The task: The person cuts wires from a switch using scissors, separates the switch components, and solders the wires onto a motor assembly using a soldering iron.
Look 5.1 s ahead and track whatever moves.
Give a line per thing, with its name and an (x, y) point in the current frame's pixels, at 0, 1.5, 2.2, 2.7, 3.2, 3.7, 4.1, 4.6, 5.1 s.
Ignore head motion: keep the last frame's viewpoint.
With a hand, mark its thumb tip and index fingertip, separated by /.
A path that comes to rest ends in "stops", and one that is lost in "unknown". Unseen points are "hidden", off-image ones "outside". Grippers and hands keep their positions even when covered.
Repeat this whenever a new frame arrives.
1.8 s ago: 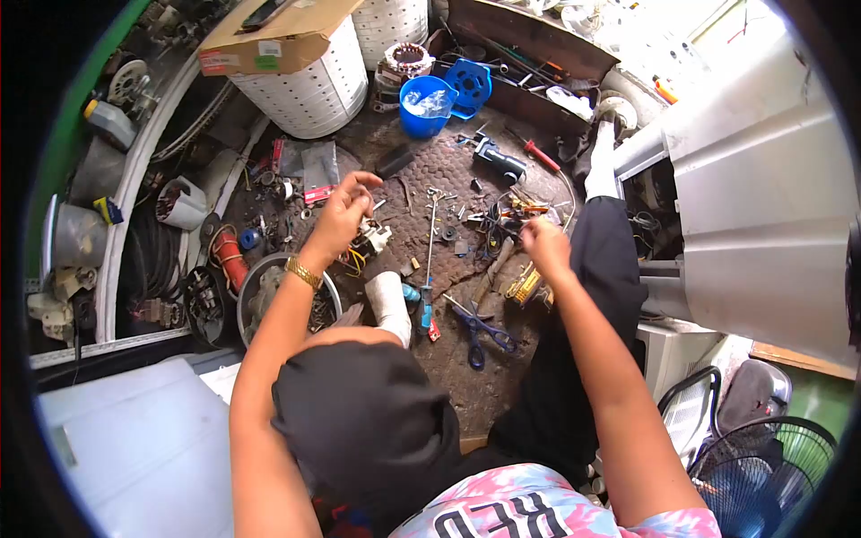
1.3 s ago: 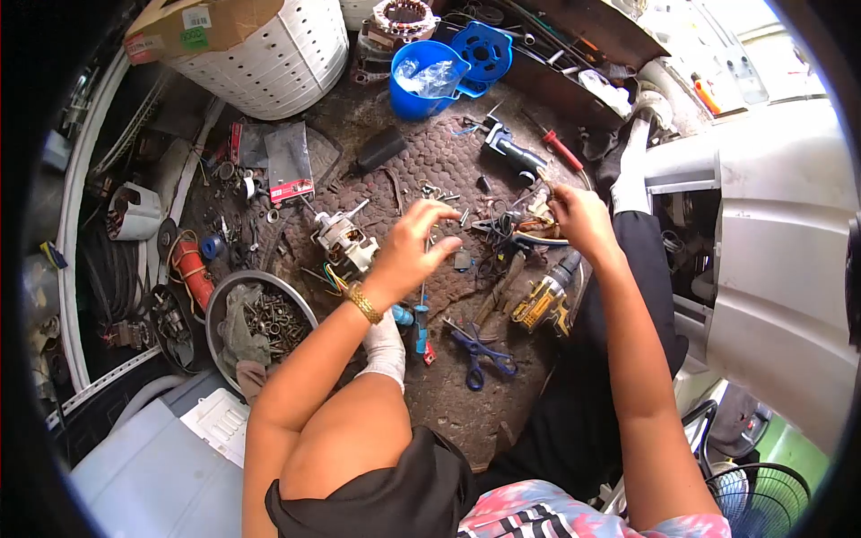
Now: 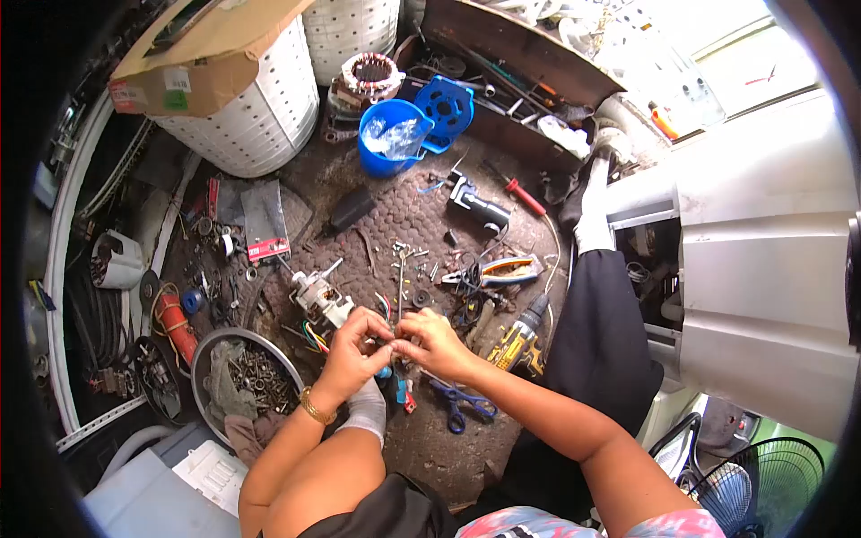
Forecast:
blue-handled scissors: (455, 398) (455, 401) (429, 393) (422, 393) (405, 383) (405, 379) (403, 380) (409, 383) (444, 371)
small switch with yellow wires: (396, 342) (351, 339) (352, 335) (352, 333) (356, 333) (363, 337) (371, 337) (387, 334) (405, 308)
left hand: (393, 348)/(385, 340) (355, 343)/(360, 321) (341, 335)/(353, 313) (346, 332)/(360, 315) (341, 331)/(349, 319) (350, 335)/(358, 320) (357, 339)/(361, 325) (370, 336)/(375, 328) (382, 357)/(375, 346)
right hand: (392, 349)/(397, 341) (470, 419)/(463, 396) (431, 438)/(428, 389) (417, 433)/(418, 383) (401, 423)/(402, 376) (404, 420)/(400, 375) (402, 422)/(399, 383) (404, 422)/(405, 390) (467, 407)/(464, 368)

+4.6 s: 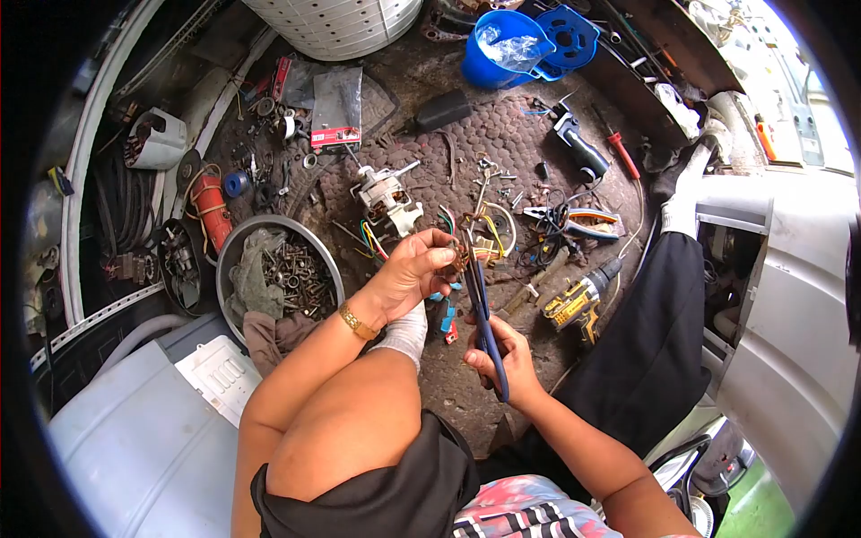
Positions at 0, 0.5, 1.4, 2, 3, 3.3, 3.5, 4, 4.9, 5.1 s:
blue-handled scissors: (483, 316) (509, 310) stops
yellow and black cordless drill: (577, 300) (577, 300) (577, 300) (577, 300) (577, 300) (577, 300) (574, 299) (578, 304) (508, 304) (507, 304)
small switch with yellow wires: (464, 253) (487, 229) (501, 240) (478, 231) (460, 238) (447, 232) (437, 218) (420, 206) (428, 206) (430, 205)
left hand: (447, 250)/(452, 242) (447, 277)/(441, 263) (465, 229)/(483, 237) (472, 239)/(463, 220) (455, 238)/(447, 222) (448, 240)/(443, 218) (434, 229)/(435, 210) (408, 189)/(420, 197) (404, 188)/(445, 198) (413, 188)/(443, 202)
right hand: (459, 359)/(466, 321) (515, 354)/(525, 312) (499, 254)/(502, 221) (485, 238)/(486, 240) (469, 233)/(464, 233) (504, 245)/(505, 235) (570, 330)/(602, 294) (558, 324)/(614, 295) (482, 321)/(509, 275) (481, 323)/(512, 274)

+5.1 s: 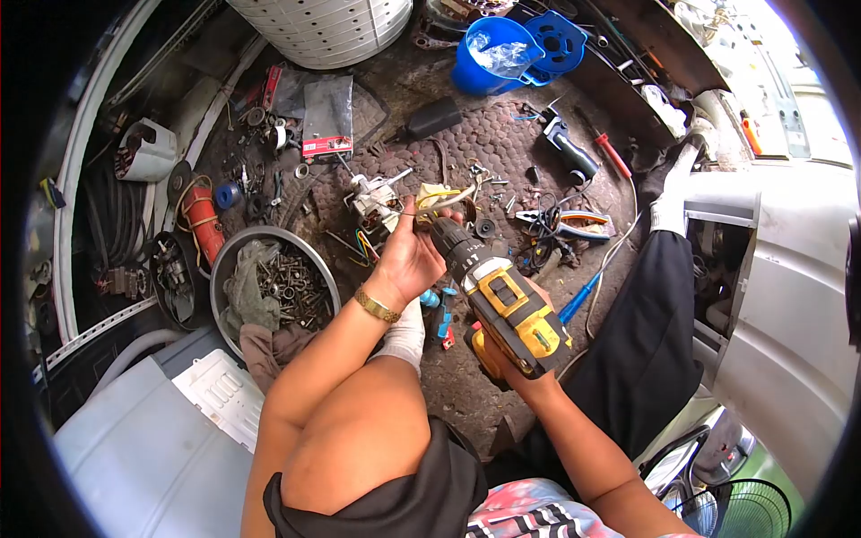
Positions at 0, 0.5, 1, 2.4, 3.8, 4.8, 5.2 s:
yellow and black cordless drill: (509, 307) (513, 311) (518, 322) (512, 323) (564, 316) (542, 319) (535, 318)
small switch with yellow wires: (426, 213) (427, 207) (426, 205) (428, 208) (423, 218) (433, 229) (427, 239)
left hand: (408, 196)/(439, 209) (405, 189)/(435, 194) (395, 186)/(439, 199) (400, 184)/(432, 200) (420, 215)/(426, 191) (438, 230)/(442, 225) (416, 243)/(432, 229)
right hand: (481, 327)/(511, 278) (477, 331)/(494, 299) (473, 352)/(497, 315) (478, 339)/(483, 320) (533, 335)/(537, 325) (517, 337)/(529, 320) (507, 338)/(528, 312)

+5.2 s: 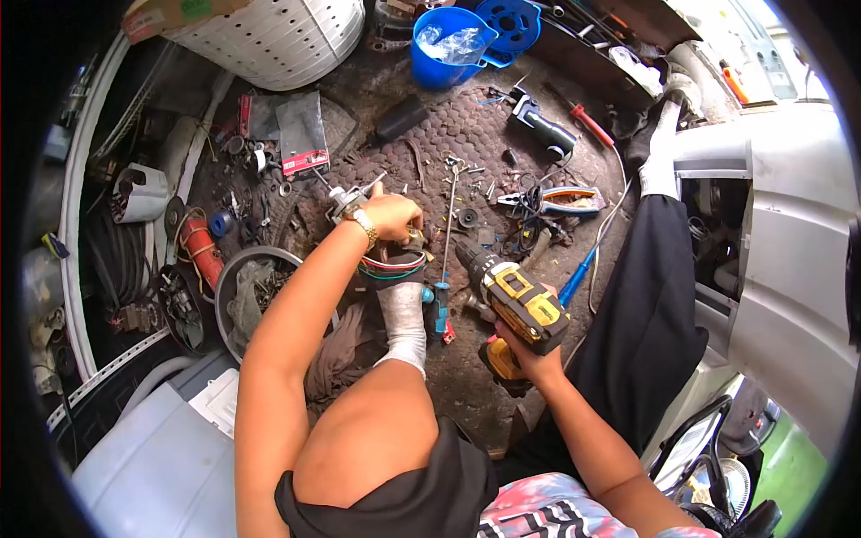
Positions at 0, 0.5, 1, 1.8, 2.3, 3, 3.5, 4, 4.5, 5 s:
yellow and black cordless drill: (519, 301) (453, 292) (419, 294) (428, 278) (469, 303) (506, 310) (514, 305) stops
small switch with yellow wires: (412, 237) hidden hidden hidden hidden (371, 238) (335, 255) (313, 262) (247, 160) (298, 204)
small white plastic switch piece: hidden hidden hidden hidden hidden (389, 235) (400, 226) (419, 159) stops
gray sleeved wire piece: hidden hidden hidden hidden hidden hidden hidden hidden (370, 177) (447, 178)
left hand: (401, 242)/(416, 227) (406, 248)/(408, 234) (404, 248)/(408, 234) (404, 246)/(407, 233) (402, 244)/(410, 234) (366, 237)/(369, 222) (341, 261)/(338, 254) (332, 257)/(320, 252) (267, 157)/(261, 149) (309, 194)/(302, 186)
right hand: (496, 325)/(514, 297) (451, 309)/(476, 269) (443, 314)/(458, 278) (442, 289)/(450, 272) (482, 329)/(504, 283) (524, 321)/(523, 278) (416, 230)/(424, 218) (381, 241)/(362, 199) (366, 172)/(363, 180) (468, 158)/(466, 170)

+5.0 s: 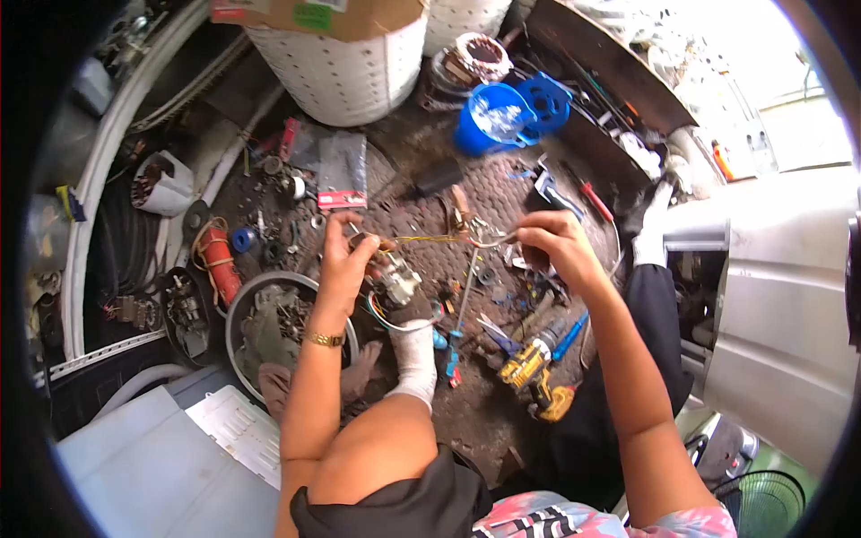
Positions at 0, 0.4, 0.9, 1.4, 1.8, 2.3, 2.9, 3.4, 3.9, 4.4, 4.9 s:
blue-handled scissors: (503, 339) (503, 339) (503, 339) (493, 334) (515, 317) (454, 309) (519, 304) (510, 297) (542, 292) (542, 318) (537, 322)
small switch with yellow wires: (361, 242) (443, 247) (422, 252) (420, 257) (433, 263) (427, 259) (431, 259) (444, 272) (427, 254) hidden hidden
blue soldering iron: (569, 338) (569, 338) (583, 322) (582, 339) stops
gray sleeved wire piece: (492, 242) (469, 248) (428, 196) (428, 203) (444, 222) (433, 226) (449, 236) (473, 256) (484, 252) (487, 247) (486, 261)
left hand: (373, 235)/(366, 226) (448, 245)/(460, 250) (424, 225)/(435, 211) (420, 236)/(436, 229) (446, 259)/(455, 241) (438, 247)/(454, 245) (441, 265)/(445, 241) (452, 275)/(458, 248) (441, 260)/(450, 247) (481, 281)/(482, 280) (481, 247)/(488, 243)
right hand: (519, 230)/(514, 239) (544, 191)/(546, 172) (577, 312)/(589, 307) (499, 346)/(510, 329) (507, 329)/(514, 309) (484, 344)/(478, 304) (520, 338)/(523, 301) (515, 324)/(512, 297) (530, 317)/(529, 294) (551, 341)/(556, 319) (578, 280)/(574, 262)

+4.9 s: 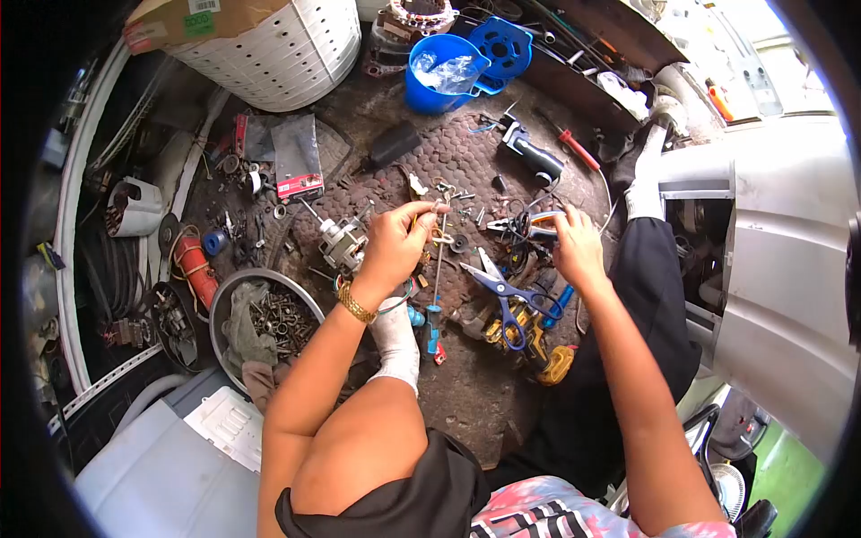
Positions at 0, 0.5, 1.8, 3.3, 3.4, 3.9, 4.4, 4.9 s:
blue-handled scissors: (507, 295) (500, 290) (458, 272) (469, 300) stops
small switch with yellow wires: hidden hidden hidden (291, 33) (308, 29) (272, 14) (263, 24) (278, 63)
flat cardboard box: (202, 20) (202, 20) (202, 20) outside outside hidden hidden outside
gray sleeved wire piece: (439, 231) (424, 225) (401, 215) (438, 86) (444, 69) outside hidden hidden
left hand: (433, 216)/(443, 210) (419, 210)/(437, 203) (396, 208)/(399, 208) outside outside unknown
right hand: (560, 240)/(554, 220) (503, 335)/(515, 285) (454, 317)/(475, 273) (450, 88)/(443, 98) (457, 73)/(447, 79) outside outside (575, 237)/(559, 224)

